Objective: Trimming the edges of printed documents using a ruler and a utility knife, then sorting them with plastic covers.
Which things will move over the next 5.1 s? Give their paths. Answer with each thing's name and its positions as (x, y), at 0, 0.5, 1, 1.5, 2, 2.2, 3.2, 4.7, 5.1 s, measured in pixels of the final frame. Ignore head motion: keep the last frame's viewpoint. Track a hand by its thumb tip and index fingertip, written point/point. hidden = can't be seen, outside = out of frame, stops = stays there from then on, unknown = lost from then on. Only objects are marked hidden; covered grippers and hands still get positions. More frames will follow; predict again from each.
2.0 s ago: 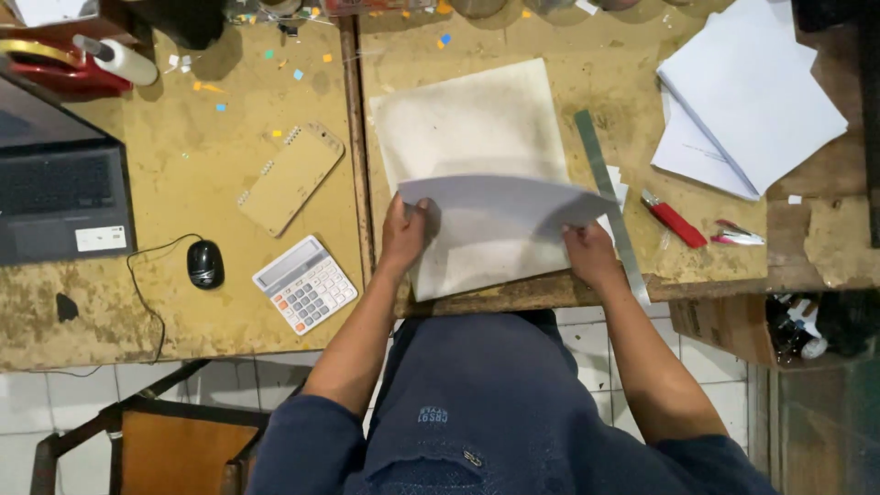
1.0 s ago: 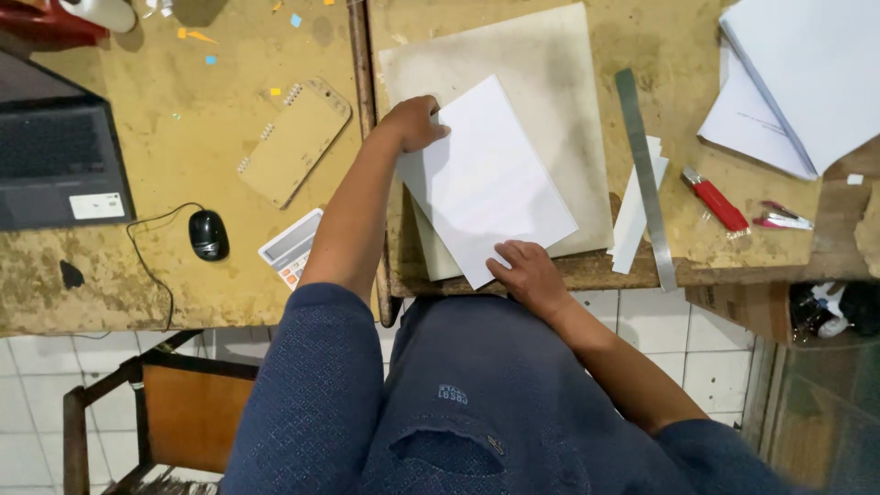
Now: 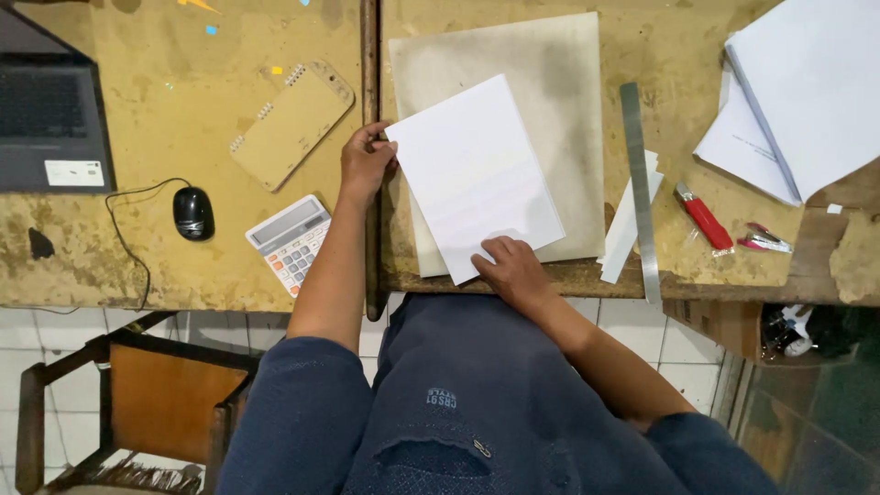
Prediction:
blank white paper sheets: (476, 179) (487, 170) (480, 169) (475, 167) (471, 169) (469, 172) (472, 171) (479, 161) (478, 159)
steel ruler: (641, 193) (641, 193) (641, 193) (639, 187) (594, 150) (516, 159) (520, 159) (519, 151) (519, 150)
left hand: (394, 145)/(386, 126) (437, 127)/(412, 93) (517, 129)/(506, 91) (513, 124)/(501, 86) (506, 123)/(497, 85) (500, 121)/(491, 83) (505, 126)/(498, 90) (510, 119)/(502, 81) (509, 118)/(501, 81)
right hand: (476, 265)/(472, 256) (478, 257)/(472, 252) (481, 262)/(479, 256) (621, 295)/(649, 268) (601, 262)/(607, 247) (552, 256)/(553, 243) (549, 266)/(560, 239) (557, 265)/(566, 240) (558, 266)/(567, 240)

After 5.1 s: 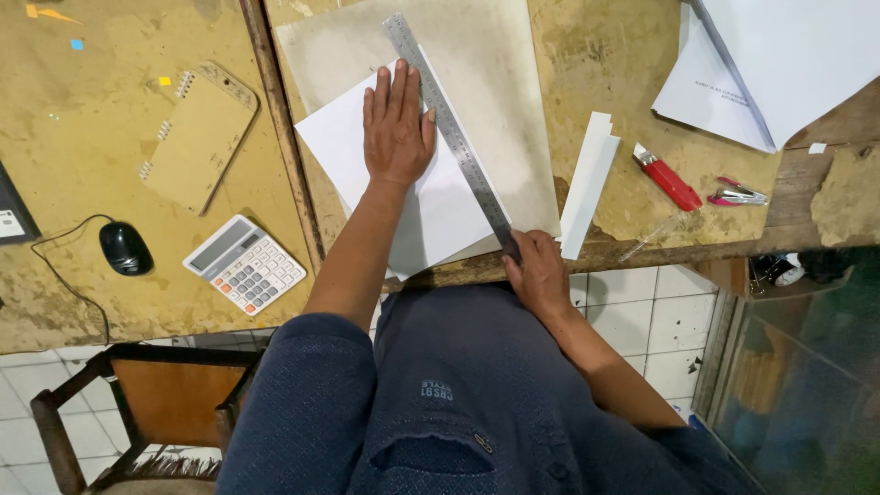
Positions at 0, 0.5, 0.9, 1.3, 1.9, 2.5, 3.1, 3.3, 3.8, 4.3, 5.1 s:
blank white paper sheets: (404, 162) (405, 164) (405, 163) (406, 165) (407, 167) (406, 168) (406, 168) (400, 169) (392, 172) (395, 177) (383, 180)
steel ruler: (454, 139) (453, 141) (455, 141) (455, 142) (458, 145) (458, 145) (458, 145) (454, 146) (449, 149) (449, 146) (432, 150)
red utility knife: (668, 179) (668, 179) (668, 179) (668, 179) (668, 179) (668, 179) (668, 179) (668, 179) (649, 183) (441, 90) (421, 89)
left hand: (430, 111)/(412, 71) (431, 112)/(413, 71) (431, 112)/(413, 72) (431, 113)/(412, 72) (432, 113)/(412, 73) (432, 116)/(413, 75) (445, 138)/(411, 73) (455, 164)/(407, 74) (450, 169)/(402, 79) (452, 164)/(404, 77) (417, 131)/(396, 81)
right hand: (509, 261)/(514, 233) (508, 262)/(513, 234) (509, 262)/(513, 235) (509, 261)/(514, 235) (510, 260)/(513, 235) (509, 261)/(512, 235) (509, 261)/(513, 233) (505, 262)/(508, 235) (644, 195)/(650, 171) (454, 116)/(446, 70) (435, 108)/(419, 67)

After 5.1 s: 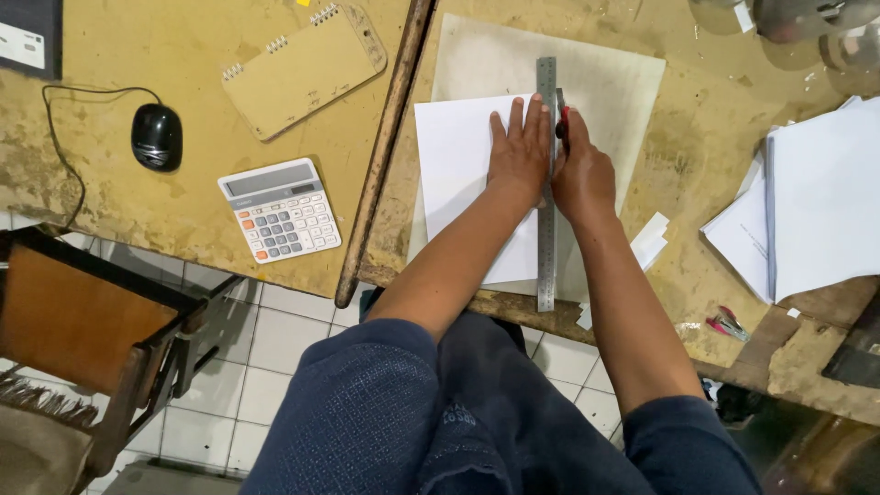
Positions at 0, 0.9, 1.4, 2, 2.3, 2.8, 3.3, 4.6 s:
red utility knife: (564, 128) (566, 221) (564, 291) (592, 181) (568, 121) (560, 120) (564, 225) (557, 121)
left hand: (542, 162)/(545, 110) (540, 195)/(544, 102) stops
right hand: (564, 149)/(568, 108) (567, 245)/(575, 210) (568, 320)/(573, 286) (591, 214)/(606, 174) (575, 152)/(581, 109) (567, 144)/(572, 109) (571, 246)/(576, 219) (572, 147)/(580, 113)

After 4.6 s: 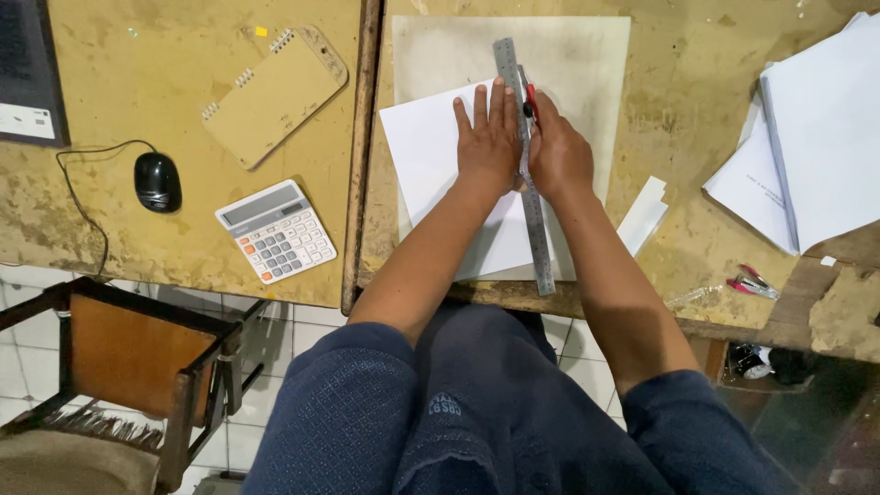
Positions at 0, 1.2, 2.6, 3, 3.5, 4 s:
blank white paper sheets: (467, 180) (467, 179) (481, 219) (508, 216) (382, 130) (285, 79)
stack of glossy plastic covers: hidden hidden hidden (423, 210) (185, 189) (384, 192)
steel ruler: (525, 166) (654, 224) stops
red utility knife: (531, 103) (678, 267) stops
left hand: (517, 183)/(504, 93) (500, 181)/(457, 120) (432, 216)/(423, 194) (402, 206)/(402, 194) (152, 247)/(147, 233) (326, 209)/(323, 196)
right hand: (537, 129)/(539, 92) (600, 254)/(631, 232) (555, 272)/(559, 268) (566, 259)/(572, 246) (469, 183)/(469, 163) (441, 203)/(459, 189)

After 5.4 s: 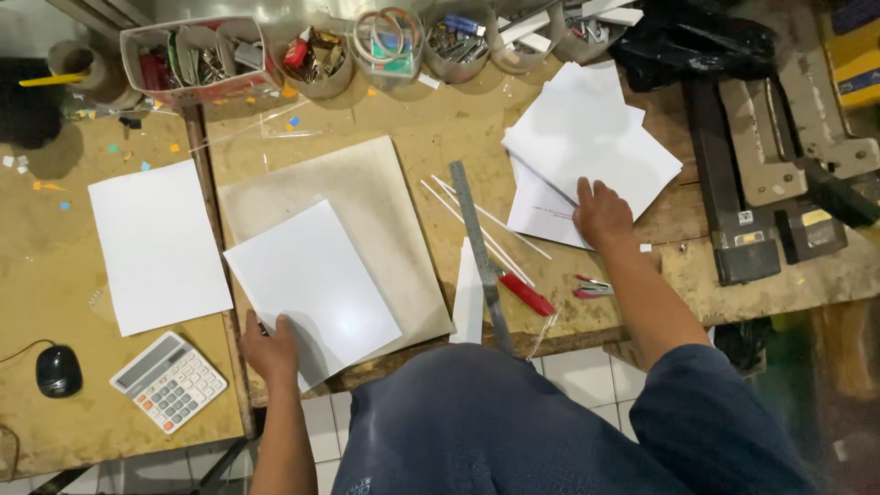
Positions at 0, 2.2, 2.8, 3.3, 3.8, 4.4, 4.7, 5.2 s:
stack of glossy plastic covers: (312, 292) (227, 433) stops
printed proposal stack with grey logo: (591, 144) (410, 288) (359, 330) (361, 273) (366, 324) (340, 337) (369, 318) (363, 318)
left hand: (284, 321)/(249, 313) (349, 319)/(355, 317) (268, 427)/(243, 405) (316, 366)/(304, 360) (340, 364)/(324, 338) (322, 343)/(335, 330) (295, 346)/(311, 335) (283, 352)/(301, 331)
right hand: (578, 208)/(585, 182) (555, 423)/(544, 422) (405, 382)/(409, 373) (391, 326)/(409, 295) (413, 347)/(425, 304) (377, 374)/(364, 339) (445, 299)/(431, 272) (442, 300)/(426, 274)

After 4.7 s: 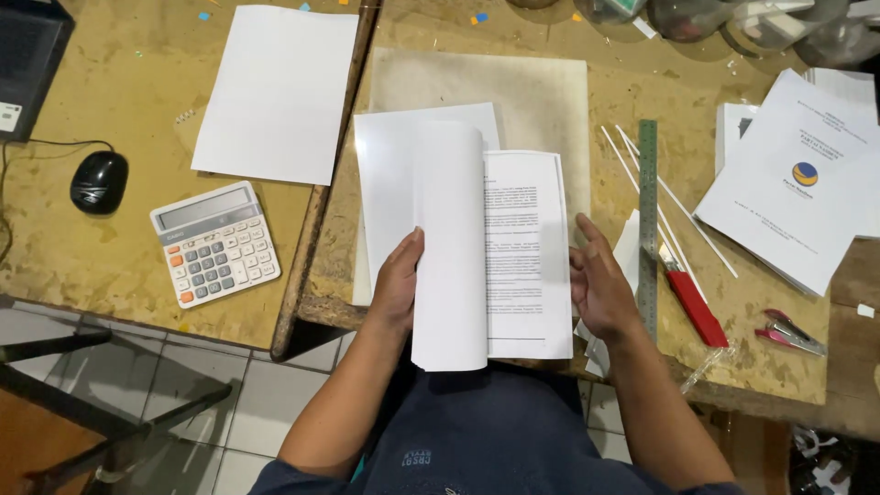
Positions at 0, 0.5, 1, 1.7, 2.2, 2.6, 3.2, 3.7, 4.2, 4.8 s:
single clear plastic cover sheet: hidden hidden hidden hidden hidden hidden hidden hidden (395, 198) (353, 223)
left hand: (415, 235)/(432, 235) (398, 237)/(424, 225) (398, 237)/(425, 221) (401, 239)/(427, 221) (401, 244)/(423, 225) (400, 242)/(425, 223) (417, 234)/(446, 217) (410, 206)/(392, 183) (385, 172)/(355, 166) (294, 144)/(295, 138)
right hand: (594, 248)/(578, 222) (590, 248)/(574, 219) (587, 248)/(571, 219) (585, 251)/(578, 218) (580, 252)/(574, 217) (576, 262)/(570, 232) (490, 323)/(485, 257) (556, 276)/(561, 252) (566, 267)/(570, 244) (557, 257)/(565, 237)

